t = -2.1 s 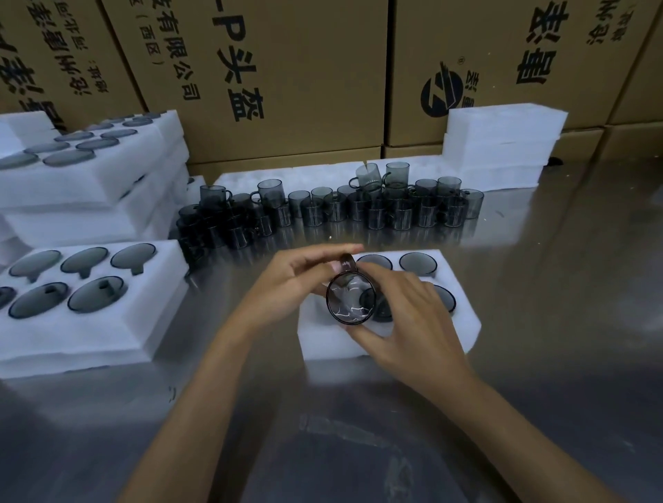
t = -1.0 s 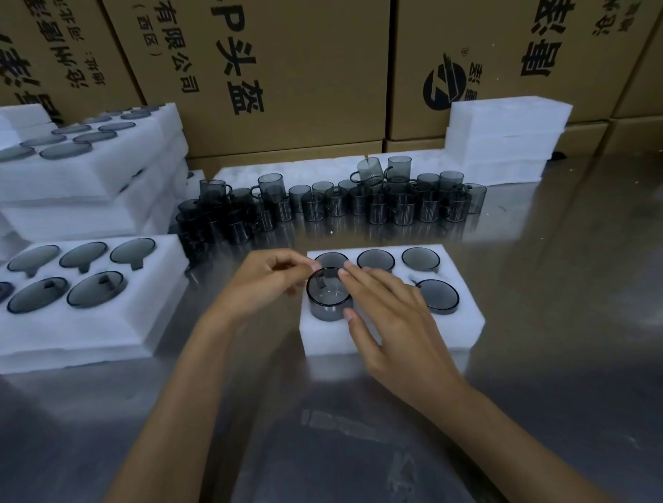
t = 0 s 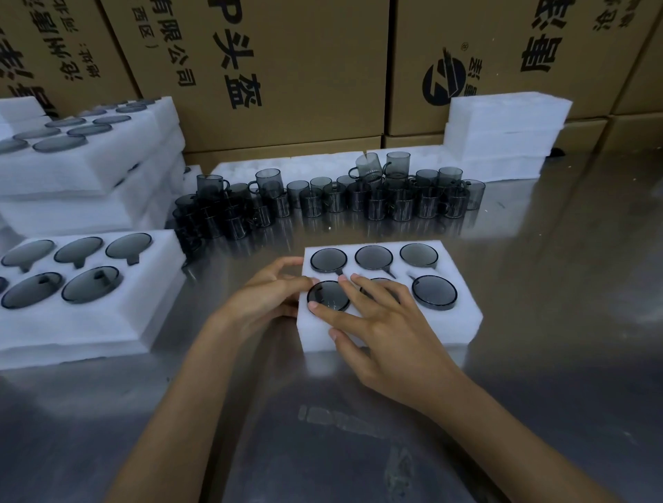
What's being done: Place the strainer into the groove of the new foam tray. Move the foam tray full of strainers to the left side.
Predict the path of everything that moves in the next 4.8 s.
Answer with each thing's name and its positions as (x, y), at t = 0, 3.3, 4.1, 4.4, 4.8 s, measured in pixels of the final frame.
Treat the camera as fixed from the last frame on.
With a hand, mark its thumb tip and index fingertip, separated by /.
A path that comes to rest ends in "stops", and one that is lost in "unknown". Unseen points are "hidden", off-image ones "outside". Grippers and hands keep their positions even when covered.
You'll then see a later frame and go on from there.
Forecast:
white foam tray: (509, 111) (509, 111) (507, 108) (507, 100) (471, 107)
left hand: (318, 282)/(315, 262) (329, 284)/(333, 282) (407, 216)/(394, 231) (408, 216)/(391, 228) (383, 202)/(380, 215)
right hand: (337, 329)/(316, 303) (298, 186)/(301, 180) (479, 135)/(492, 100) (487, 122)/(490, 101) (458, 139)/(458, 107)

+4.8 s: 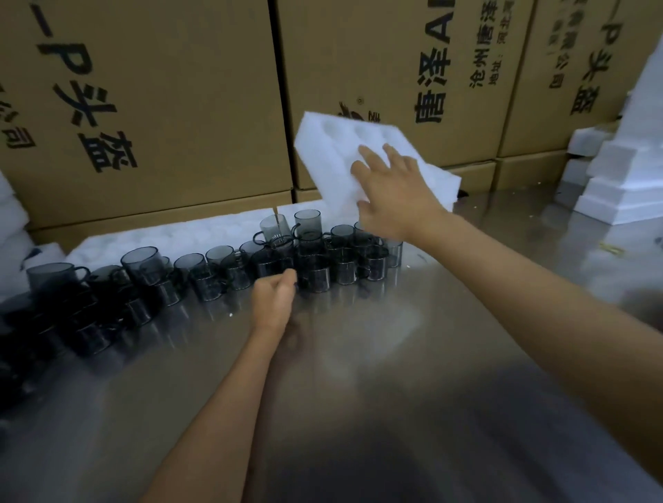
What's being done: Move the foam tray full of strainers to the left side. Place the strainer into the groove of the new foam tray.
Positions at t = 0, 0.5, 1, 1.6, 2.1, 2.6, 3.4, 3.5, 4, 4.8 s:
white foam tray: (368, 171) (345, 432) (305, 398) (299, 390) outside stops
smoky glass cup: (308, 223) (308, 223) (306, 224) (311, 219) (281, 355) (265, 382) (246, 420) (244, 421) (242, 430) (181, 447)
smoky glass cup: (319, 277) (319, 277) (319, 277) (319, 277) (319, 277) (319, 277) (319, 277) (319, 277) (319, 277) (323, 290)
left hand: (292, 276)/(288, 297) (259, 332)/(258, 309) (254, 334)/(252, 309) (257, 338)/(261, 315) (249, 392)/(258, 359) (262, 420)/(246, 362) (235, 408)/(243, 375) (238, 411)/(241, 370) (246, 394)/(247, 377) (228, 381)/(223, 358)
right hand: (363, 202)/(358, 167) (274, 445)/(278, 396) (310, 240)/(310, 221) (312, 226)/(315, 222) (290, 387)/(306, 358) (277, 409)/(266, 337) (268, 401)/(253, 365) (267, 403)/(252, 367) (258, 410)/(251, 385) (322, 301)/(322, 299)

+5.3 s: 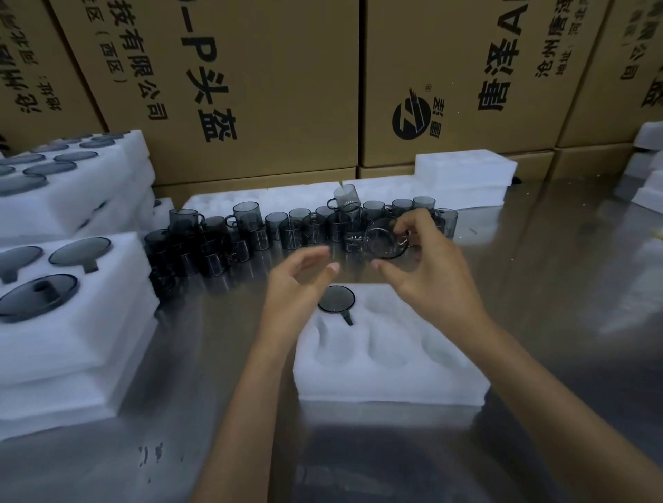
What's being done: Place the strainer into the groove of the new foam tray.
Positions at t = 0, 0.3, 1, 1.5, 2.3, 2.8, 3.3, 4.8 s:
smoky glass cup: (384, 241) (384, 270) (405, 272) (387, 292) (382, 300) (367, 301) stops
smoky glass cup: (352, 240) (352, 240) (352, 240) (352, 240) (352, 240) (352, 240) (354, 241) (407, 268)
left hand: (339, 263)/(333, 250) (352, 258)/(353, 253) (405, 306)/(384, 288) (394, 309)/(380, 263) (376, 298)/(371, 276) (296, 288)/(301, 282) (286, 288)/(294, 287) (405, 295)/(398, 238)
right hand: (372, 264)/(394, 237) (363, 291)/(391, 240) (406, 299)/(406, 250) (414, 301)/(385, 267) (432, 301)/(394, 277) (412, 274)/(393, 264) (363, 245)/(367, 252) (428, 297)/(426, 294)

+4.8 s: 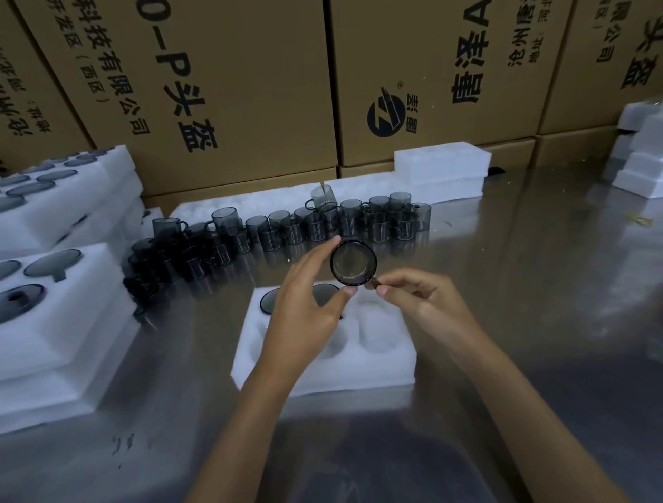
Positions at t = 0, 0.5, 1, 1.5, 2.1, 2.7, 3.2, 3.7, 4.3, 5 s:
smoky glass cup: (353, 263) (370, 278) (369, 286) (361, 288) stops
smoky glass cup: (379, 230) (379, 230) (379, 230) (379, 230) (379, 230) (400, 253) (413, 280) (364, 290) (378, 330) (378, 332)
left hand: (353, 289)/(341, 235) (363, 290)/(354, 253) (364, 293)/(354, 265) (360, 290)/(355, 275) (356, 280)/(350, 276) (354, 281)/(350, 278) (397, 312)/(383, 252) (389, 319)/(352, 279) (362, 305)/(353, 324) (368, 320)/(352, 268)
right hand: (377, 290)/(373, 287) (386, 281)/(385, 258) (385, 297)/(376, 271) (405, 275)/(402, 260) (392, 236)/(406, 237) (421, 246)/(416, 243) (433, 261)/(429, 254) (384, 272)/(370, 264) (376, 293)/(374, 311) (372, 307)/(376, 269)

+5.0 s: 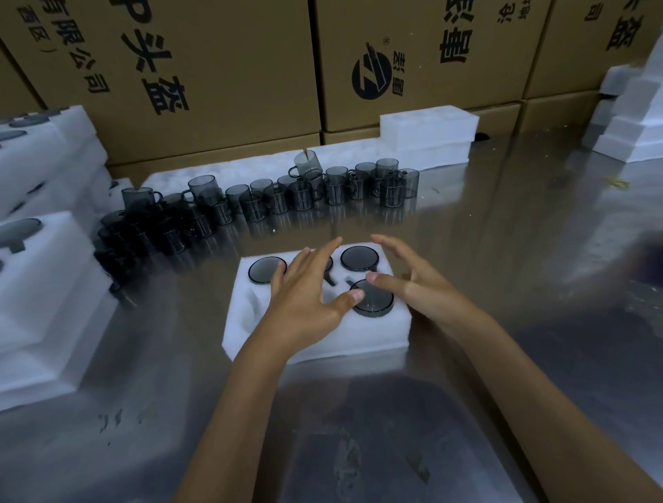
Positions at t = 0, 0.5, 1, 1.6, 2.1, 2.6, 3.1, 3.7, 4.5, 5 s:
smoky glass cup: (371, 298) (364, 268) (360, 271) stops
smoky glass cup: (393, 194) (393, 194) (390, 192) (412, 213) (362, 208) (316, 247) (309, 273) (312, 280) (314, 280) (312, 286)
left hand: (362, 285)/(344, 233) (348, 259)/(352, 227) (347, 247)/(350, 228) (347, 252)/(347, 229) (307, 240)/(277, 182) (303, 260)/(279, 208) (289, 269)/(294, 237) (321, 293)/(308, 257) (331, 298)/(307, 267) (311, 287)/(306, 270)
right hand: (364, 273)/(367, 234) (377, 234)/(376, 217) (380, 201)/(393, 193) (404, 223)/(414, 225) (358, 233)/(375, 206) (305, 264)/(327, 221) (300, 297)/(327, 269) (326, 267)/(327, 258) (333, 267)/(321, 263) (328, 273)/(324, 273)

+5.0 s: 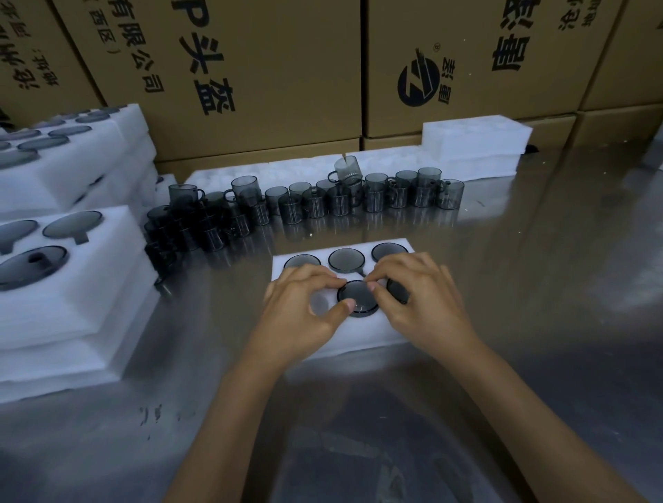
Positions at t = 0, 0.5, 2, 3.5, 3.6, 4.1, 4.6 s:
white foam tray: (354, 300) (354, 300) (354, 300) (354, 300) (354, 300) (361, 298) (330, 265)
smoky glass cup: (301, 263) (301, 263) (301, 263) (301, 263) (301, 263) (301, 263) (278, 222)
smoky glass cup: (346, 259) (346, 259) (346, 259) (346, 259) (346, 259) (346, 259) (322, 224)
smoky glass cup: (390, 252) (390, 252) (390, 252) (390, 252) (390, 252) (381, 239) (372, 224)
smoky glass cup: (398, 290) (398, 290) (398, 290) (398, 290) (398, 290) (395, 279) (391, 266)
smoky glass cup: (357, 298) (348, 302) (348, 302) (348, 302) (348, 302) (348, 302) (330, 270)
smoky glass cup: (247, 190) (247, 190) (319, 248) (305, 305) (305, 306) (305, 306) (275, 269)
left hand: (355, 297)/(349, 280) (314, 266)/(325, 262) (314, 275)/(311, 220) (293, 313)/(294, 281) (293, 314)/(287, 269) (296, 316)/(304, 278) (258, 268)/(250, 230)
right hand: (372, 284)/(368, 284) (332, 245)/(329, 237) (317, 274)/(322, 223) (319, 301)/(310, 281) (322, 300)/(310, 283) (360, 269)/(370, 255) (384, 245)/(377, 236)

